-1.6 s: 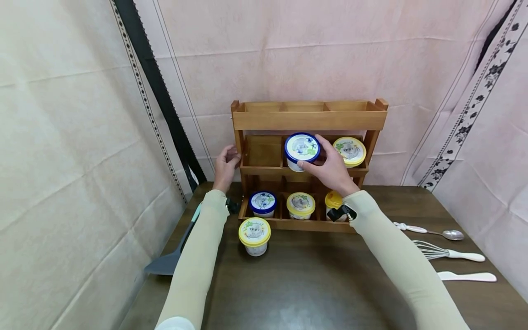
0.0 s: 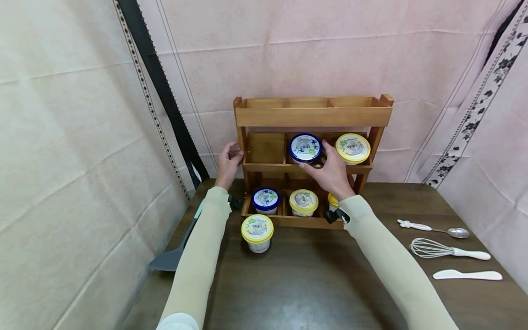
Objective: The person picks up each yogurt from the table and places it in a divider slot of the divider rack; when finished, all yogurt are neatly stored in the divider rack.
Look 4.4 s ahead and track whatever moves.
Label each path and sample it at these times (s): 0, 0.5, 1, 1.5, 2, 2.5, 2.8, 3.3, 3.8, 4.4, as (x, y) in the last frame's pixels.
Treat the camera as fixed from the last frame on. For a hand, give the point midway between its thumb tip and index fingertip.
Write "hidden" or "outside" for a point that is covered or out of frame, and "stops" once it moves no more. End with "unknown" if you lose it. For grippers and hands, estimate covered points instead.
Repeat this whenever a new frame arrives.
yogurt cup with yellow lid: (257, 233) (257, 233) (257, 233) (257, 233) (257, 232) (257, 232) (258, 227) (259, 216) (260, 196) (263, 167)
right hand: (311, 152) (311, 168) (289, 193) (269, 215) (259, 225) (258, 228) (260, 225) (261, 214) (263, 193) (265, 166)

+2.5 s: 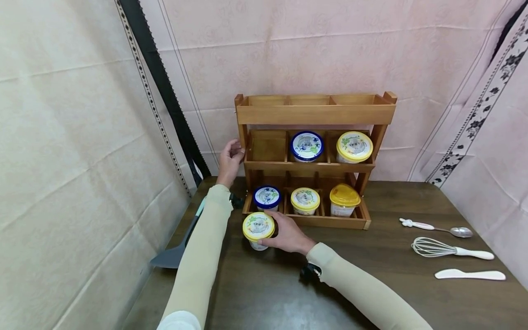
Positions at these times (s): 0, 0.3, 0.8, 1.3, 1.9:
yogurt cup with yellow lid: (258, 230) (259, 226) (260, 215) (261, 194) (263, 165)
right hand: (259, 226) (261, 223) (262, 212) (264, 192) (266, 165)

